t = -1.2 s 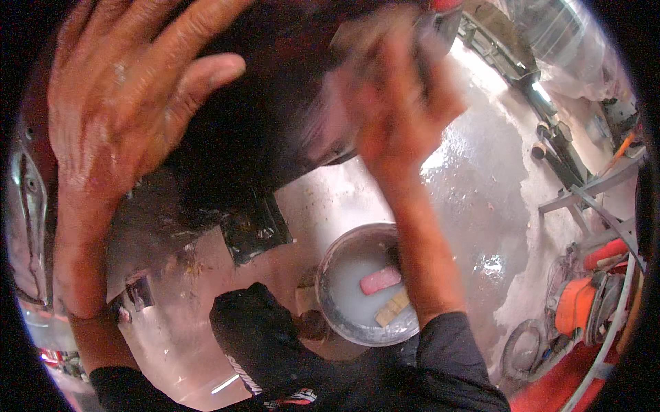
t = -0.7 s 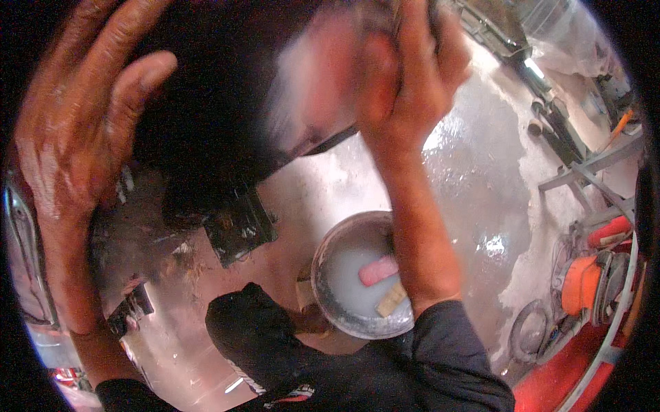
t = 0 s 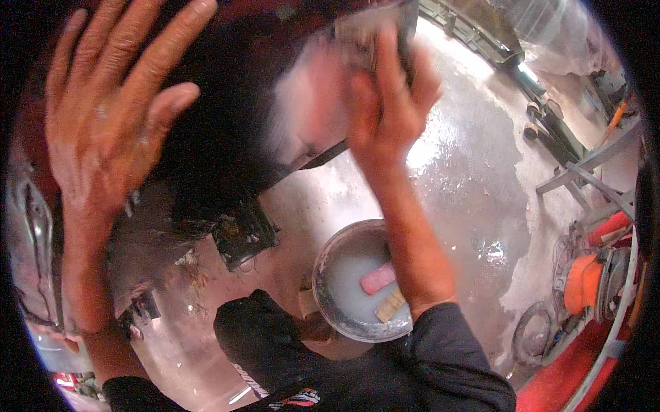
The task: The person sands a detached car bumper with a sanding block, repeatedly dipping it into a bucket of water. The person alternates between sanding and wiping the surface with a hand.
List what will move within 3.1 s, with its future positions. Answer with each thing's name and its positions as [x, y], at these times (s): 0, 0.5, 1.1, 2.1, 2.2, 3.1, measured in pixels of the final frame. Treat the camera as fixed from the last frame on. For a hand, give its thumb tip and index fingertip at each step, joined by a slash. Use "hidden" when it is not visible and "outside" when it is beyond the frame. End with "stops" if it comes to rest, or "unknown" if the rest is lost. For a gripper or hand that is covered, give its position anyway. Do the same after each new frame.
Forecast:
dark sanding block with sandpaper: [375, 39] [432, 140] [419, 242] [399, 272] [402, 275] [325, 153]
left hand: [178, 84]/[197, 4] [254, 119]/[282, 9] [340, 167]/[384, 119] [375, 295]/[369, 297] [362, 293]/[356, 296] unknown
right hand: [354, 76]/[374, 35] [440, 129]/[462, 100] [426, 233]/[438, 213] [406, 259]/[404, 247] [413, 258]/[407, 250] [336, 142]/[375, 146]

